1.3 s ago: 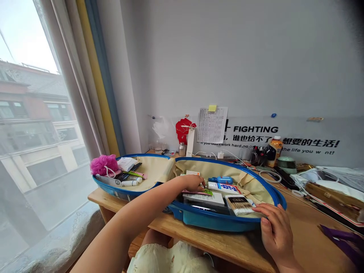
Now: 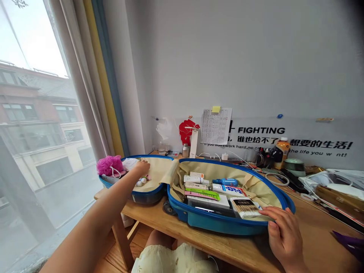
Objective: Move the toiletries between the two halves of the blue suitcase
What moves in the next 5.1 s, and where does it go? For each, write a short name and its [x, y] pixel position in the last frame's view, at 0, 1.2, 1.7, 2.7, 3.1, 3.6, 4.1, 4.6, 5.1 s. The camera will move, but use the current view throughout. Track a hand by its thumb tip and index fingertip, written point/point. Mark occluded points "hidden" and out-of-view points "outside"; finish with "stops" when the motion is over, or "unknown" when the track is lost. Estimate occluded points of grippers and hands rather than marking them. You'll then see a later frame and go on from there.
pink toothbrush: [145, 177] [209, 188] [208, 193] [202, 190] stops
small white tube: [142, 180] [142, 180] [142, 180] [142, 179] [143, 176] [192, 165] [195, 174] stops
left hand: [154, 172]/[154, 167] [201, 191]/[202, 188] [200, 194]/[204, 191] [143, 181]/[142, 178] [144, 179]/[143, 174] [189, 168]/[189, 162] [194, 177]/[193, 173] [162, 162]/[166, 161] [143, 182]/[141, 178]

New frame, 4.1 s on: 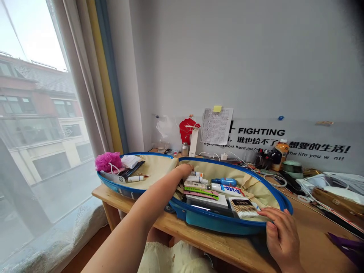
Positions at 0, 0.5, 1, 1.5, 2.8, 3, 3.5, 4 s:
white tube with orange mark: [135, 179] [137, 179] [138, 179] [191, 172] [193, 179] stops
left hand: [193, 176]/[193, 172] [162, 160]/[165, 159] [142, 180]/[140, 176] [186, 173]/[189, 168] [150, 176]/[149, 172] [149, 178]/[147, 176] [148, 182]/[145, 180] unknown

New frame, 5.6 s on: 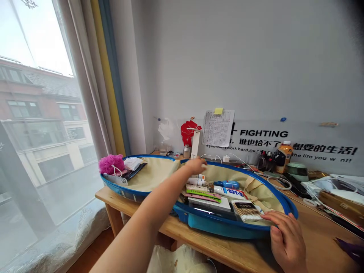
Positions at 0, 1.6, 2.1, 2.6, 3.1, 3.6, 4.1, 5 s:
pink bath loofah: [111, 164] [247, 186] stops
white soft packet: [133, 163] [133, 163] [133, 163] [130, 161] [130, 161] [174, 147] [222, 186] [222, 189]
left hand: [202, 168]/[203, 164] [236, 173]/[235, 169] [210, 163]/[213, 155] [145, 167]/[138, 158] [141, 162]/[136, 160] [171, 147]/[174, 142] [228, 199]/[226, 184] unknown

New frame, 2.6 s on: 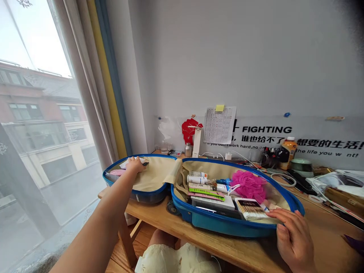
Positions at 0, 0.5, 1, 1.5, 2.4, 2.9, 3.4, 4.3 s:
white soft packet: [132, 162] [131, 161] [176, 146] [226, 185] stops
pink round sponge in wrapper: [117, 172] [117, 172] [117, 172] [117, 172] hidden hidden [222, 170] [225, 180]
dark toothbrush multipack: [121, 174] [121, 174] [121, 174] [121, 174] [121, 174] [121, 174] [121, 174] [131, 169]
left hand: [147, 167]/[140, 158] [143, 162]/[137, 160] [172, 147]/[175, 141] [232, 198]/[229, 182] unknown

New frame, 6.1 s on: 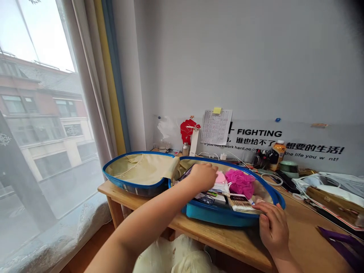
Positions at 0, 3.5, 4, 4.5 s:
dark toothbrush multipack: [199, 190] [249, 164] [166, 170] [165, 172]
left hand: [213, 178]/[215, 173] [163, 197]/[169, 191] stops
right hand: [261, 214]/[252, 208] [259, 166]/[261, 156] [179, 170]/[173, 160] [174, 173]/[170, 166]

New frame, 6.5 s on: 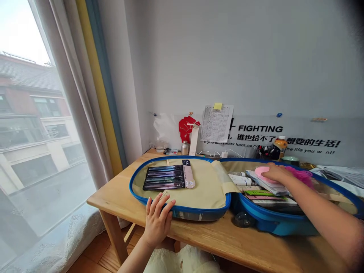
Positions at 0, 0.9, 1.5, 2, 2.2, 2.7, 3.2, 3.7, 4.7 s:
blue suitcase: [242, 195] [242, 195] [242, 195] [242, 195] [242, 195] [242, 195] [242, 195] [237, 192] [231, 193]
pink bath loofah: [299, 176] [299, 176] [299, 176] [299, 176] [299, 176] [299, 176] [299, 176] [299, 176] [278, 182]
white soft packet: [269, 184] [269, 184] [269, 184] [266, 181] [255, 174] [227, 155] [149, 189] [153, 191] [148, 186]
pink round sponge in wrapper: [266, 174] [167, 162] [159, 172] stops
left hand: [167, 210]/[174, 200] [168, 210]/[175, 200] [167, 209]/[174, 201] [167, 210]/[174, 201] [167, 210]/[174, 202] [167, 210]/[174, 201] [167, 210]/[174, 203] [165, 208]/[171, 205] [154, 204]/[157, 197]
right hand: [259, 169]/[262, 165] [168, 158]/[169, 154] [195, 153]/[193, 152] [258, 175]/[261, 174] unknown

